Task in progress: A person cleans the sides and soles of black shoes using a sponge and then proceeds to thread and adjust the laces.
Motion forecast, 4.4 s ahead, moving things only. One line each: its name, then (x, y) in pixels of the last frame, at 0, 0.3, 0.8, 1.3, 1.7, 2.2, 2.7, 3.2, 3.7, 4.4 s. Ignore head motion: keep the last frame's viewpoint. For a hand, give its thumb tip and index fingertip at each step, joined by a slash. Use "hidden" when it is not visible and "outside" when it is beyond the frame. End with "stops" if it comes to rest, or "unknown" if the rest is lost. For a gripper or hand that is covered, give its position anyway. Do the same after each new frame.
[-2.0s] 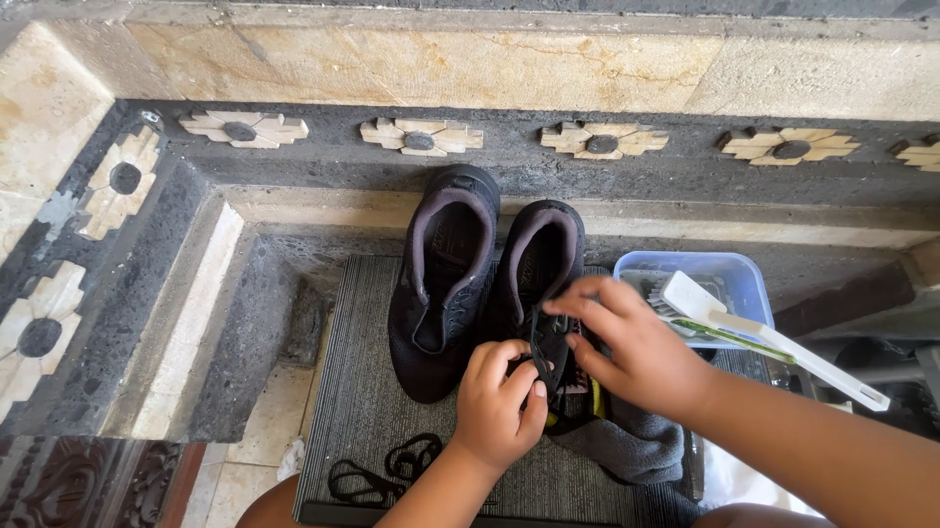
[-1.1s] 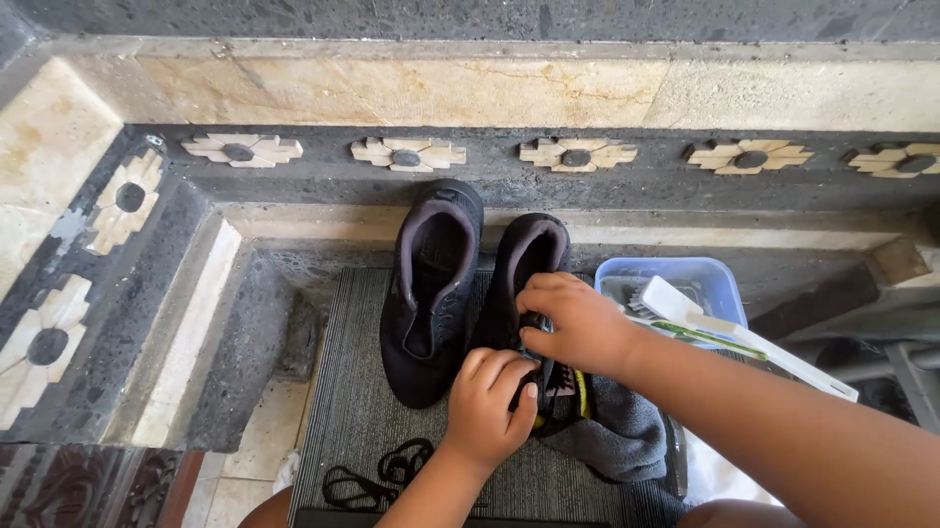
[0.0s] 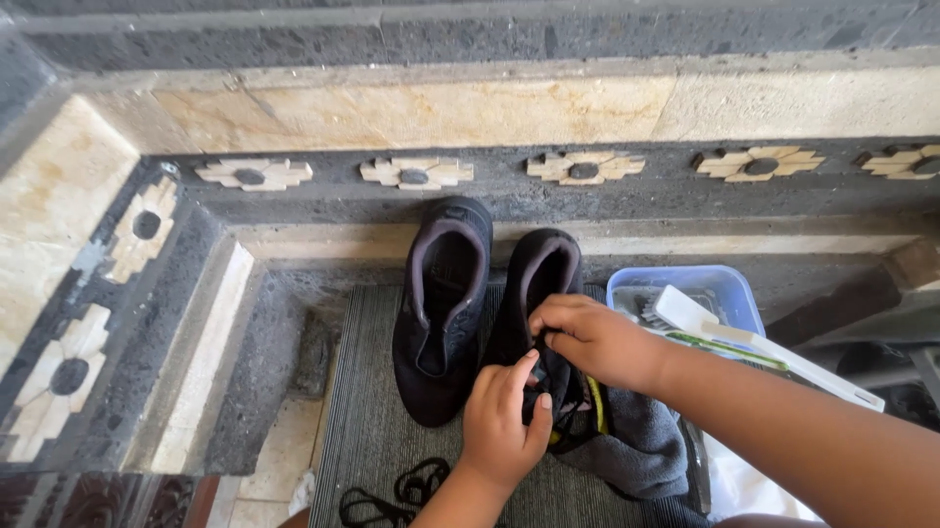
black shoelace: (540, 359) (551, 357) (532, 347) (531, 346) (529, 350) (538, 355) (542, 361) (548, 357) (536, 340) (543, 323)
left hand: (544, 396)/(535, 355) (556, 375)/(543, 337) (519, 360)/(513, 340) (516, 364)/(519, 345) (518, 360)/(521, 348) (522, 360)/(535, 357) (528, 357)/(534, 355) (531, 365)/(537, 356) (523, 337)/(519, 330) (534, 323)/(530, 313)
right hand: (549, 338)/(533, 339) (548, 342)/(539, 347) (534, 365)/(522, 318) (540, 348)/(525, 338) (539, 349)/(525, 343) (545, 354)/(536, 352) (550, 358)/(547, 354) (559, 362)/(551, 355) (552, 343)/(552, 272) (547, 326)/(547, 285)

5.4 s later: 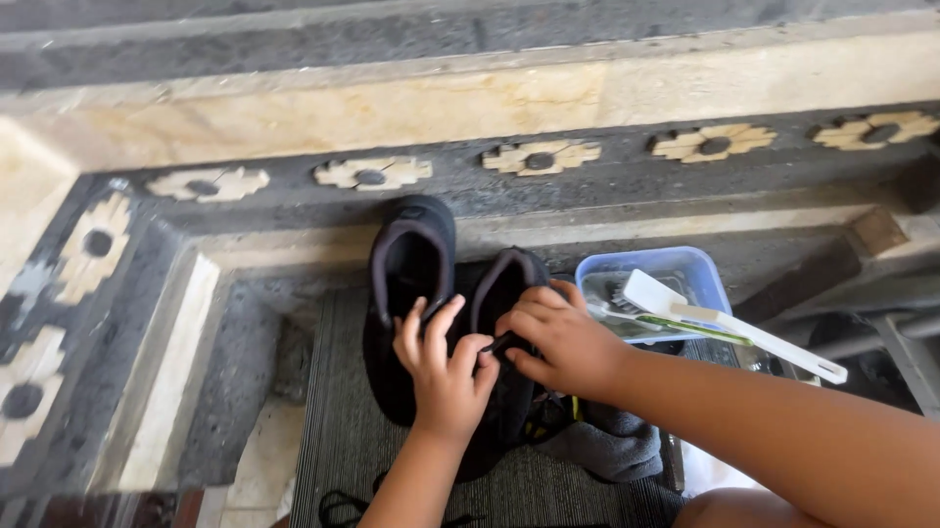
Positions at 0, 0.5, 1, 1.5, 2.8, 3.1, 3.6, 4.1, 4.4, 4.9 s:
black laced shoe: (499, 359) (500, 361) (508, 354) (506, 354) (501, 293) (502, 295) (501, 292) stops
black shoelace: (496, 346) (493, 351) (510, 344) (494, 356) (496, 355) (491, 355) (499, 340) (501, 339) (511, 340) (506, 328)
left hand: (478, 349)/(484, 346) (469, 348)/(474, 355) (477, 348)/(487, 329) (494, 370)/(496, 329) (527, 386)/(498, 330) (526, 387)/(494, 337) (528, 386)/(505, 349) stops
right hand: (511, 356)/(501, 332) (511, 348)/(507, 335) (531, 312)/(508, 335) (524, 367)/(517, 340) (517, 365)/(491, 314) (534, 377)/(500, 333) (544, 379)/(516, 339) (549, 374)/(521, 342) (535, 349)/(522, 312) (526, 311)/(516, 311)

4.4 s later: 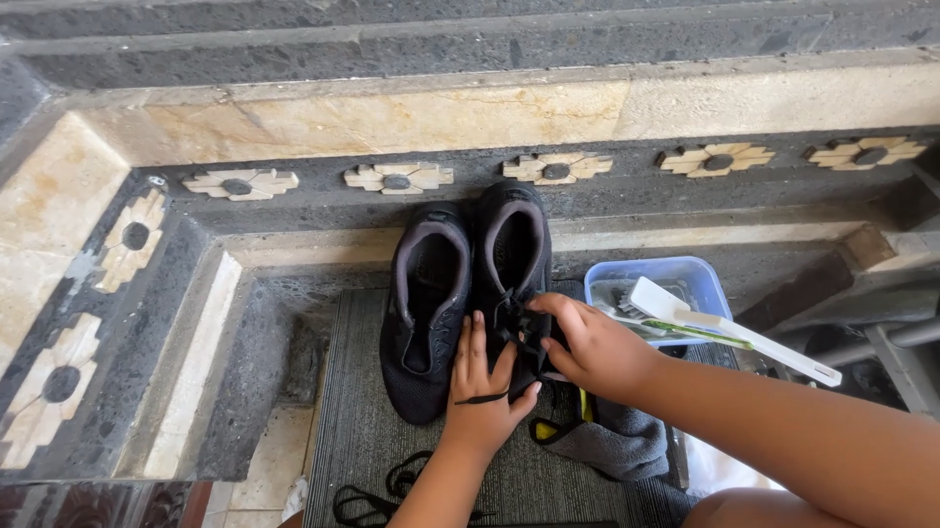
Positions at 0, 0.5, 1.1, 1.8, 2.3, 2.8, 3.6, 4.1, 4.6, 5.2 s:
black shoelace: (524, 334) (519, 324) (515, 316) (507, 321) (513, 329) (514, 320) (515, 319) (521, 323) (520, 349) (524, 349)
right hand: (547, 343)/(535, 308) (539, 308)/(528, 308) (527, 305)/(521, 310) (517, 313)/(515, 315) (523, 348)/(510, 342) (522, 350)/(504, 321) (530, 334)/(521, 315) (532, 333)/(534, 315) (521, 392)/(519, 408) (525, 410)/(525, 427)

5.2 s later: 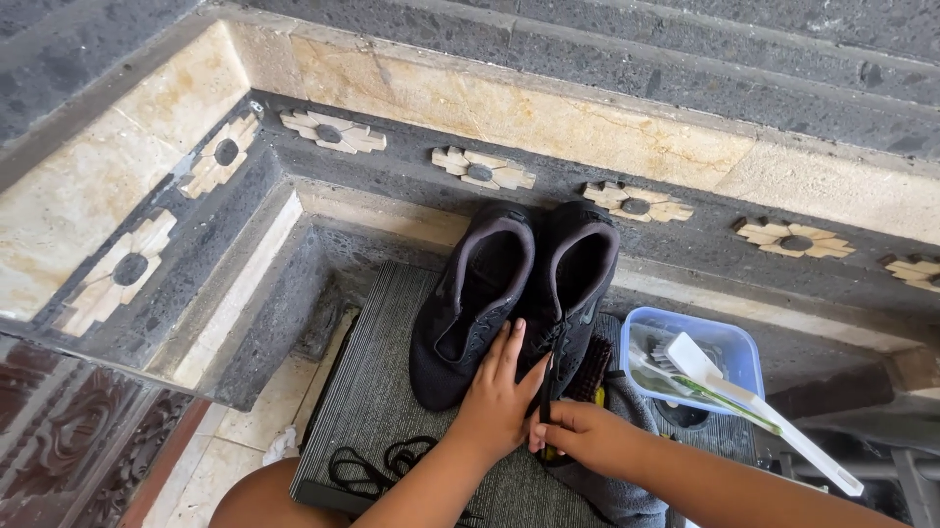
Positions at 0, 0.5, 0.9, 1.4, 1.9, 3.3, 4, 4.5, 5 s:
black shoelace: (551, 370) (553, 373) (550, 376) (549, 376) (547, 361) (570, 343) stops
right hand: (537, 429)/(532, 445) (534, 437)/(530, 456) (532, 444)/(524, 459) (545, 450)/(536, 450) (547, 412)/(559, 416) (594, 362)/(592, 355) (599, 365)/(596, 364) stops

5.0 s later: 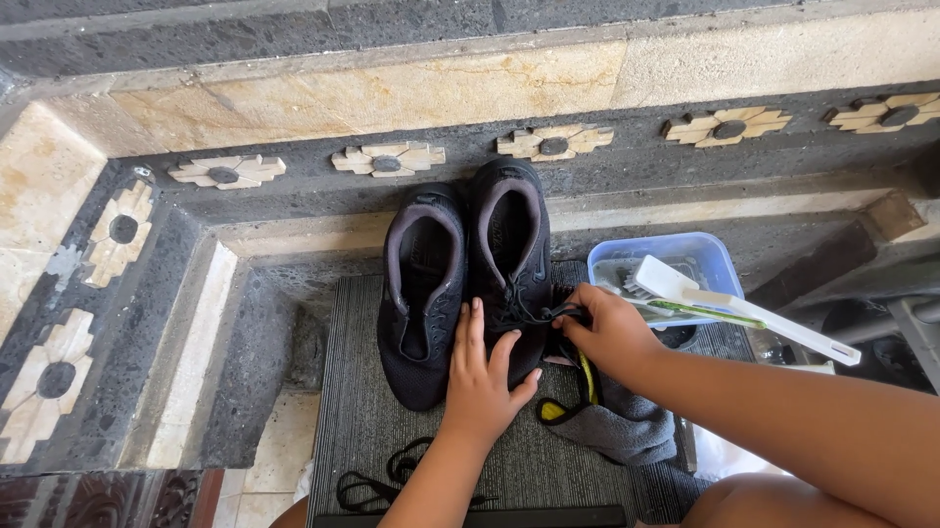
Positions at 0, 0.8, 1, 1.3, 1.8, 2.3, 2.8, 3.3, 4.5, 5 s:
right hand: (566, 321)/(564, 323) (554, 328)/(557, 321) (562, 332)/(558, 319) (558, 330)/(557, 319) (553, 345)/(556, 328) (548, 366)/(560, 334) (550, 363)/(556, 325) (552, 357)/(555, 324) (558, 349)/(556, 342) (557, 348)/(557, 343)

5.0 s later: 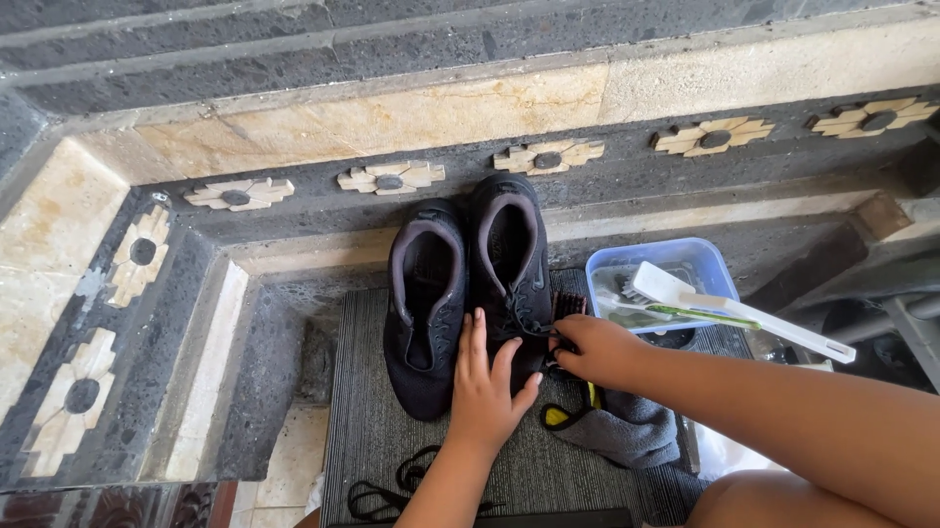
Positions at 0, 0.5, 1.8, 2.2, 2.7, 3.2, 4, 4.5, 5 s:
black shoelace: (529, 324) (524, 322) (518, 325) (518, 338) stops
left hand: (537, 371)/(518, 340) (503, 317)/(493, 301) (522, 342)/(537, 342) (526, 367)/(528, 382) (534, 386)/(537, 387) (537, 390)/(542, 373) (543, 392)/(541, 375) (541, 393)/(542, 375) (506, 378)/(520, 363)
right hand: (558, 354)/(558, 349) (552, 354)/(552, 332) (546, 417)/(544, 391) (553, 411)/(546, 395) (526, 368)/(529, 360) (530, 369)/(546, 375) (532, 402)/(520, 383) (535, 404)/(519, 373) (534, 390)/(519, 351)

